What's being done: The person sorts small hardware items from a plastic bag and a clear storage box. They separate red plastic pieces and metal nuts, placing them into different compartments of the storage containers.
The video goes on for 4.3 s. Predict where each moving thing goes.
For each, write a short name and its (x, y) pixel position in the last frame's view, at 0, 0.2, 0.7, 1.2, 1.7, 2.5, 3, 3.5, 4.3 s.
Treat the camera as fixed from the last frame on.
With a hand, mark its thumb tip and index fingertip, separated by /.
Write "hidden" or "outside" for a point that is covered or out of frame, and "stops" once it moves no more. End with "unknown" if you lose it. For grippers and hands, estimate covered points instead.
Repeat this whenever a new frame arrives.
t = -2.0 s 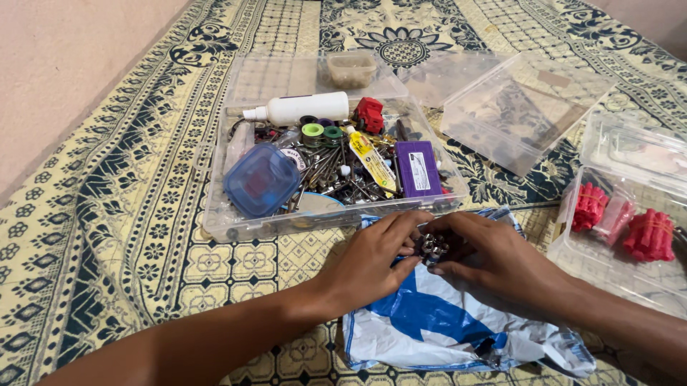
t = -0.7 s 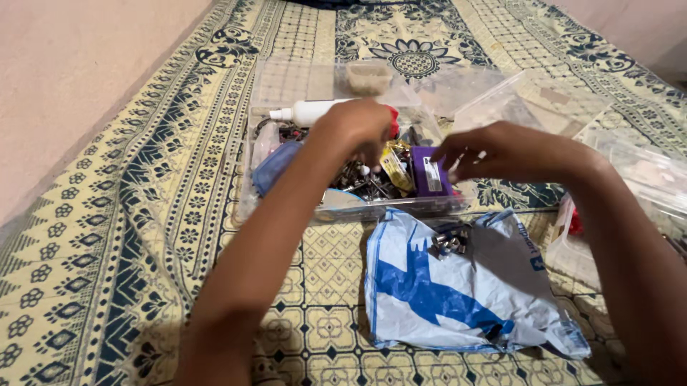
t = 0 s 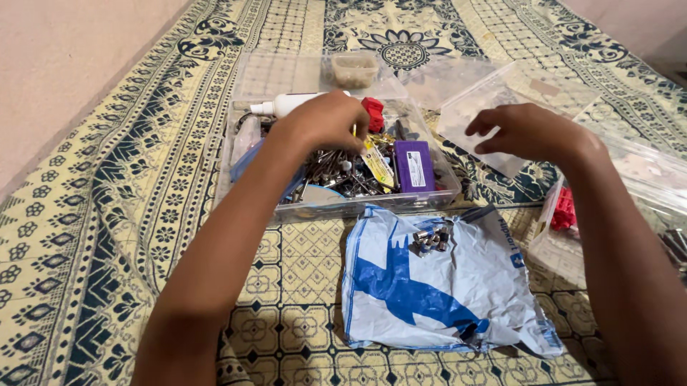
blue square plastic lid: (247, 163) (247, 163) (247, 163) (247, 163) (264, 170) (297, 243) (284, 285) (293, 288) (309, 273)
left hand: (355, 156)/(354, 142) (347, 196)/(343, 176) (337, 206)/(339, 185) (351, 195)/(351, 183) (271, 156)/(268, 138) (316, 230)/(341, 215) (319, 236)/(318, 230) (313, 228)/(310, 195) (352, 217)/(349, 218)
right hand: (477, 150)/(469, 132) (491, 156)/(486, 143) (503, 150)/(507, 144) (478, 155)/(493, 135) (396, 171)/(382, 145) (375, 202)/(363, 181) (374, 223)/(360, 199) (316, 325)/(296, 266) (367, 282)/(368, 223)

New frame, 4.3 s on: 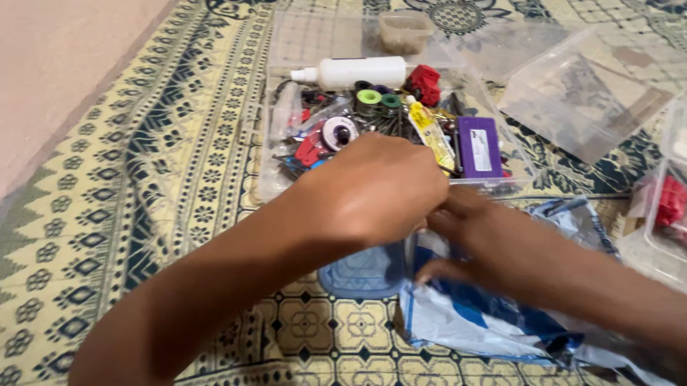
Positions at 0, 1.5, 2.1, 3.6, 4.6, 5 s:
bunch of shiny metal sockets: hidden (484, 232) (355, 226) (355, 234) (359, 236) (359, 243)
left hand: (409, 208)/(403, 208) (468, 228)/(470, 211) (355, 240)/(357, 227) (357, 261)/(362, 228) stops
right hand: (418, 279)/(417, 213) (489, 254)/(469, 214) (460, 260)/(453, 235) (391, 193)/(376, 186) (378, 260)/(378, 234) (369, 261)/(374, 229)

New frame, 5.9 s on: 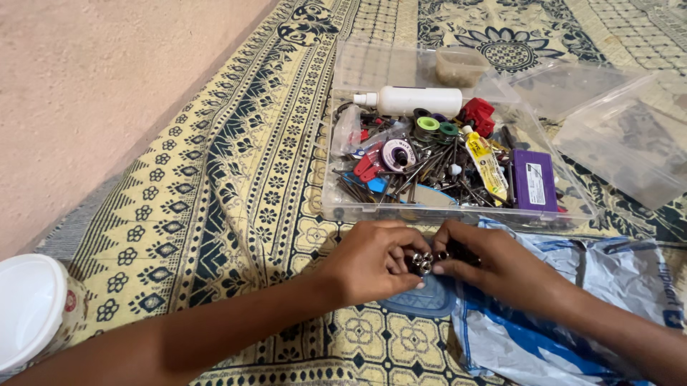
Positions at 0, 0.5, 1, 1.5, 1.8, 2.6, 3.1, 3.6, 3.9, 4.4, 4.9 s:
left hand: (418, 285)/(426, 256) (422, 285)/(420, 235) (412, 233)/(407, 221) (413, 238)/(407, 222) (417, 236)/(407, 238) (414, 232)/(413, 238) (459, 277)/(427, 244) (432, 246)/(432, 217) (400, 234)/(407, 221) (401, 259)/(407, 242) (400, 260)/(404, 243)
right hand: (437, 269)/(440, 249) (442, 251)/(447, 232) (435, 241)/(419, 228) (433, 244)/(415, 232) (440, 276)/(417, 245) (439, 270)/(421, 227) (535, 253)/(478, 178) (511, 236)/(484, 165) (444, 247)/(426, 222) (423, 286)/(412, 236) (419, 285)/(410, 238)

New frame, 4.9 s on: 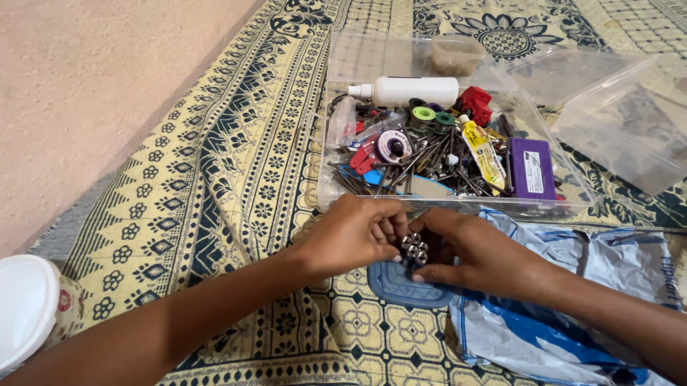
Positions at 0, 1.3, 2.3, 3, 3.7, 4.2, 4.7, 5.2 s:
small shiny metal socket: hidden hidden hidden hidden (441, 160) (440, 195) (423, 172) (409, 188)
left hand: (396, 256)/(400, 239) (400, 263)/(403, 234) (399, 161)/(404, 154) (423, 186)/(404, 165) (409, 177)/(410, 149) (430, 206)/(439, 175) (421, 188)/(420, 170) (401, 198)/(411, 181)
right hand: (415, 281)/(406, 234) (426, 282)/(405, 228) (451, 156)/(430, 152) (450, 186)/(433, 171) (452, 164)/(431, 160) (449, 200)/(424, 187) (443, 180)/(429, 168) (446, 232)/(421, 200)

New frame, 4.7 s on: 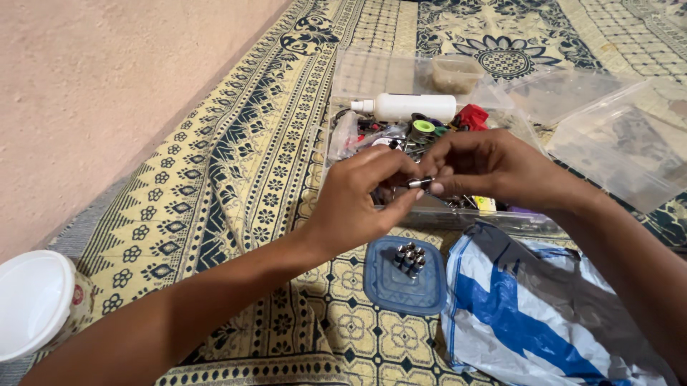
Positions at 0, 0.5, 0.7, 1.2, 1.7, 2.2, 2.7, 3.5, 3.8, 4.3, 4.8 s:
small shiny metal socket: (420, 182) (406, 197) (390, 222) hidden hidden hidden hidden hidden hidden hidden hidden
small shiny metal socket: hidden hidden hidden hidden hidden hidden hidden hidden hidden (423, 168) (439, 164)
left hand: (417, 198)/(416, 181) (398, 207)/(409, 191) (388, 236)/(390, 221) (403, 284)/(399, 268) (399, 279)/(395, 257) (408, 228)/(396, 221) (385, 201)/(399, 194) (391, 185)/(390, 167) (389, 177)/(385, 177) (414, 172)/(409, 166) (425, 162)/(431, 164)
right hand: (440, 191)/(426, 179) (442, 242)/(419, 210) (436, 268)/(404, 235) (430, 292)/(405, 251) (424, 290)/(399, 252) (440, 224)/(426, 205) (435, 210)/(416, 191) (433, 199)/(425, 185) (429, 201)/(420, 184) (433, 178)/(426, 151) (437, 177)/(437, 163)

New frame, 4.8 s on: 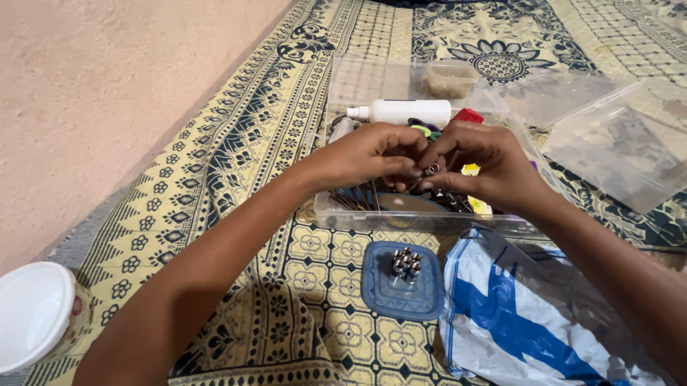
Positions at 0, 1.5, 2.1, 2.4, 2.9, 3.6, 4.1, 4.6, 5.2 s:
left hand: (418, 167)/(424, 169) (391, 290)/(400, 282) (398, 281)/(418, 261) (396, 286)/(410, 249) (393, 289)/(403, 227) (400, 182)/(404, 170) (397, 182)/(389, 175) (407, 179)/(405, 175) (407, 156)/(403, 161)
right hand: (430, 182)/(430, 168) (428, 286)/(405, 237) (425, 287)/(400, 240) (419, 291)/(406, 253) (419, 296)/(399, 246) (434, 187)/(419, 172) (437, 168)/(434, 167) (433, 161)/(430, 159) (443, 188)/(437, 184)

